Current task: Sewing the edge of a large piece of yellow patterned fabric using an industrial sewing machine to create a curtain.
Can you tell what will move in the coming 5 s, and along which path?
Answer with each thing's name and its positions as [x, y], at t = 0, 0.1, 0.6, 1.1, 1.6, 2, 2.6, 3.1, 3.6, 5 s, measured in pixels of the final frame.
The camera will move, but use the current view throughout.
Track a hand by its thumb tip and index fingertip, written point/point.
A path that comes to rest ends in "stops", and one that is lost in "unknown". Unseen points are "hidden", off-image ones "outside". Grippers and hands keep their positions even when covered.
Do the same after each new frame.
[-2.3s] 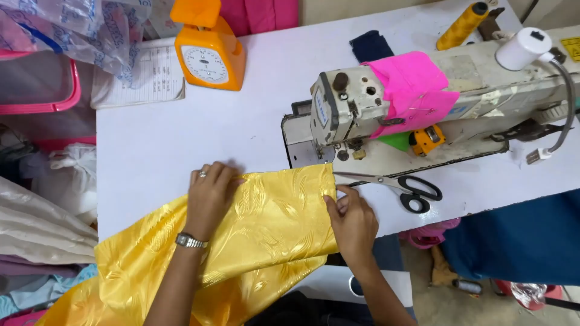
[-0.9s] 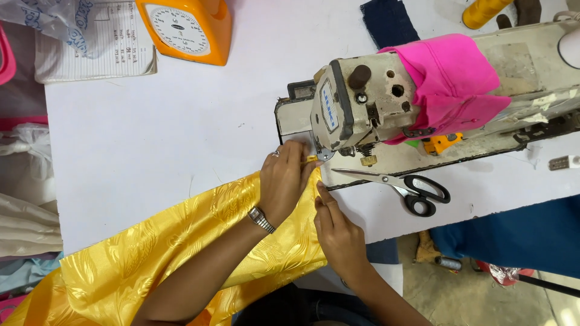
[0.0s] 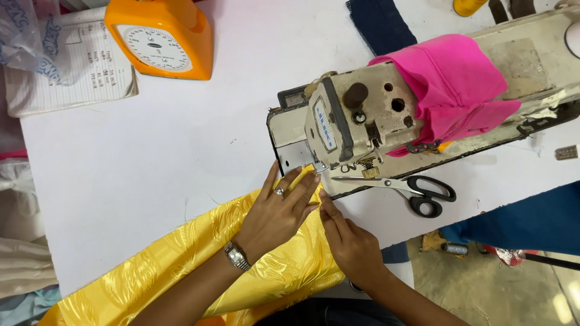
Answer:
yellow patterned fabric: [204, 263] [205, 257] [206, 255] [205, 251] [177, 292] [195, 279] [207, 281] [202, 298] [207, 308] [206, 286]
left hand: [319, 206]/[318, 177] [321, 205]/[319, 174] [328, 195]/[321, 169] [326, 192]/[319, 167] [314, 213]/[304, 174] [105, 289]/[48, 288] [95, 234]/[62, 216] [344, 185]/[333, 182] [341, 170]/[336, 171] [316, 187]/[316, 189]
right hand: [326, 216]/[327, 211] [329, 220]/[323, 208] [350, 217]/[330, 202] [350, 215]/[330, 200] [341, 218]/[326, 206] [343, 220]/[329, 208] [366, 239]/[334, 216] [356, 248]/[342, 233] [359, 211]/[362, 205] [442, 229]/[435, 200]

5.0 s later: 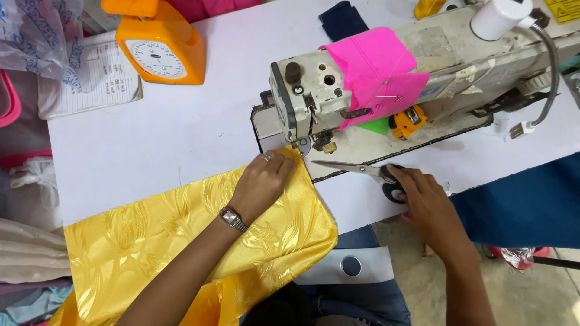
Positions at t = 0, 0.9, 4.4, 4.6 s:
yellow patterned fabric: [190, 245] [186, 238] [197, 223] [183, 211]
black-handled scissors: [376, 173] [332, 225] [379, 162] [379, 162]
left hand: [288, 163]/[289, 166] [275, 173]/[280, 177] [290, 148]/[282, 137] [270, 133]/[270, 138]
right hand: [401, 198]/[391, 171] [342, 228]/[321, 229] unknown

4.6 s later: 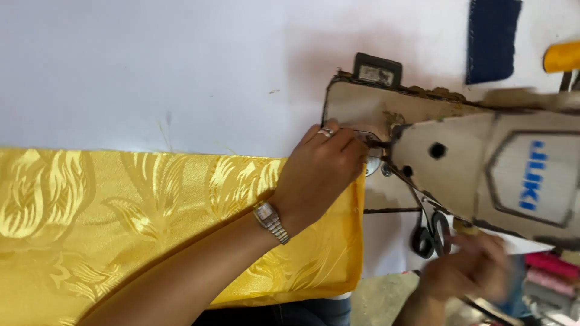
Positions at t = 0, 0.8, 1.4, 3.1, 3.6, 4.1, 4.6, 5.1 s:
yellow patterned fabric: [163, 222] [232, 221] [239, 223] [185, 277] [158, 313] outside [142, 315] [148, 285]
left hand: [362, 152]/[358, 158] [393, 153]/[393, 154] [397, 153]/[396, 153] [382, 206]/[387, 211] [377, 214]/[377, 211] [372, 222]/[395, 221] [357, 211]/[374, 214] [347, 212]/[372, 215]
right hand: [489, 286]/[464, 242] [386, 181]/[395, 164] [368, 189]/[384, 173] unknown

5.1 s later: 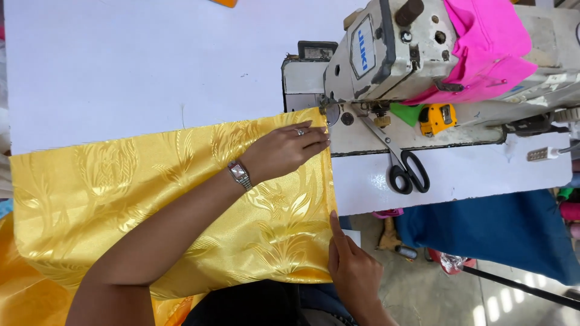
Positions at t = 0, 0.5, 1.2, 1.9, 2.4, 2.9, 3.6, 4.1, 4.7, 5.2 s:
yellow patterned fabric: [172, 199] [178, 196] [213, 227] [194, 204] [178, 194] [180, 188] [177, 165] [184, 136] [180, 138] [200, 157]
left hand: [309, 146]/[328, 143] [293, 151]/[309, 135] [126, 155]/[80, 113] [183, 132]/[172, 103] [307, 110]/[306, 99] [327, 93]/[314, 89] [329, 66]/[312, 64] [328, 37]/[313, 31] [320, 27]/[315, 7] [314, 73]/[315, 76]
right hand: [338, 241]/[333, 216] [331, 249]/[337, 238] [419, 281]/[422, 293] [342, 253]/[349, 242] [338, 253]/[339, 231] [337, 246]/[337, 225] [335, 229]/[333, 210] [329, 213]/[331, 192] [327, 211]/[329, 189] [332, 220]/[331, 195]

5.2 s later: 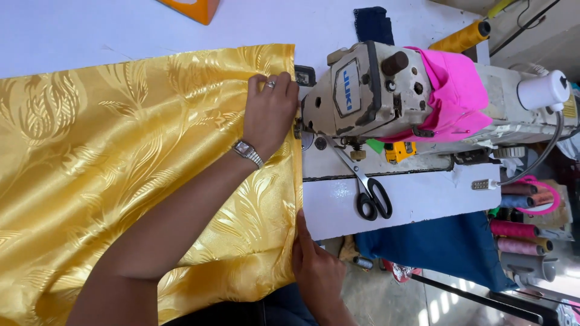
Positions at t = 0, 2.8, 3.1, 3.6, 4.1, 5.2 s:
yellow patterned fabric: [159, 172] [142, 172] [132, 154] [115, 156] [114, 153] [124, 153]
left hand: [287, 92]/[289, 94] [45, 47]/outside outside [292, 90]/[285, 86] [283, 86]/[288, 88] [296, 65]/[286, 60]
right hand: [300, 240]/[300, 216] [304, 313]/[295, 294] [284, 248]/[277, 239] [307, 268]/[310, 252] [302, 262]/[299, 240] [297, 252]/[296, 229]

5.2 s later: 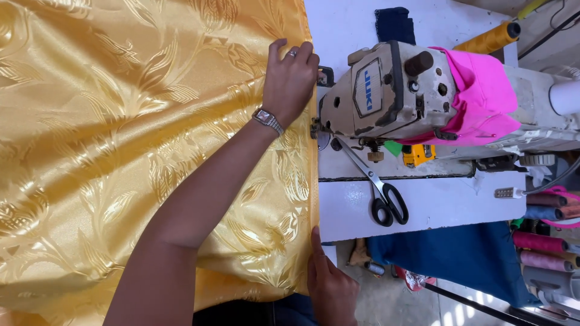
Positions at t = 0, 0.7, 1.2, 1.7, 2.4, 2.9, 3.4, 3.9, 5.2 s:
yellow patterned fabric: [154, 154] [165, 141] [162, 160] [169, 157] [175, 135] [142, 138] [123, 148] [149, 160] [171, 188]
black-handled scissors: [378, 186] [378, 186] [378, 186] [378, 186] [378, 186] [373, 190] [372, 164] [391, 154] [391, 154]
left hand: [321, 71]/[311, 66] [325, 51]/[313, 37] [318, 85]/[308, 68] [322, 101]/[309, 87] [304, 47]/[309, 53] [317, 51]/[310, 29] [313, 46]/[312, 28] [130, 270]/[35, 240] [34, 168]/[45, 155]
right hand: [315, 257]/[315, 234] [310, 242]/[314, 217] [317, 259]/[321, 233] [312, 257]/[318, 229] [305, 228]/[313, 200] [357, 208]/[374, 189] [364, 158]/[374, 148] [285, 239]/[291, 220] [323, 286]/[331, 299]

